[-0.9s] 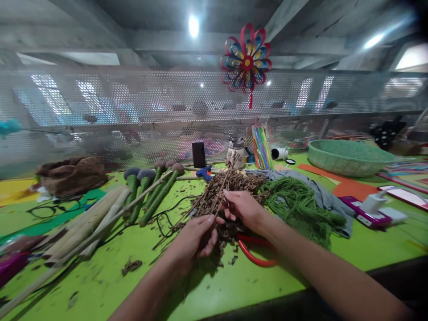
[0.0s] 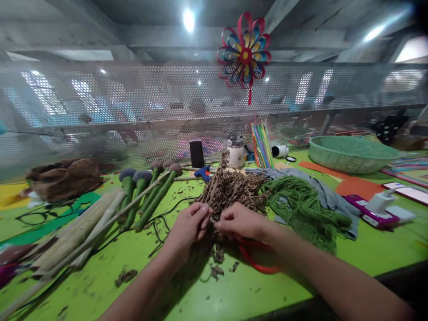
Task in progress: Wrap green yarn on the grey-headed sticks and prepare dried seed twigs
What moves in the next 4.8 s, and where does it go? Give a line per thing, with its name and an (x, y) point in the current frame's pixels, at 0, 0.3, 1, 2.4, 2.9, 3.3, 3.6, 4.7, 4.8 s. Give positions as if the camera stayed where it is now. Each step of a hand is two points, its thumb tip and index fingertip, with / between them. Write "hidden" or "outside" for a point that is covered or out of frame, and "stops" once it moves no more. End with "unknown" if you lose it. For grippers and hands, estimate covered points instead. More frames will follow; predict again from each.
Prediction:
small bunch of dried seed twigs: (211, 198) (213, 196) (224, 200) (216, 203) (219, 201) (226, 203) (222, 201) (224, 197) (225, 198)
left hand: (211, 205)/(212, 214) (210, 207)/(213, 215) (218, 215)/(219, 225) (216, 214)/(218, 223) (217, 212)/(221, 219) (223, 216)/(226, 227) (218, 207)/(224, 215) (226, 209)/(215, 218) (227, 210)/(217, 218)
right hand: (218, 227)/(226, 236) (226, 205)/(238, 216) (236, 189)/(236, 185) (222, 211)/(226, 208) (237, 181)/(237, 186) (235, 181)/(237, 188) (227, 190)/(234, 197) (232, 185)/(235, 188) (231, 185)/(235, 189)

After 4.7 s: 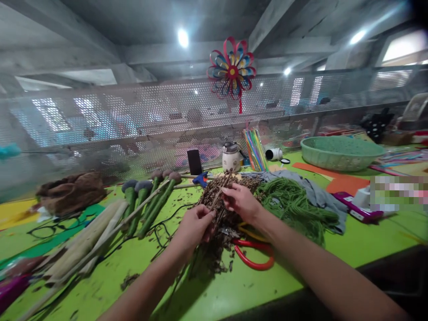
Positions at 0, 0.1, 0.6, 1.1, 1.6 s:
left hand: (219, 212)/(210, 220) (220, 212)/(211, 221) (213, 210)/(209, 220) (213, 210)/(205, 220) (209, 209)/(202, 219)
right hand: (223, 190)/(227, 192) (222, 190)/(227, 193) (223, 193)/(228, 203) (217, 195)/(223, 200) (212, 207)/(216, 212)

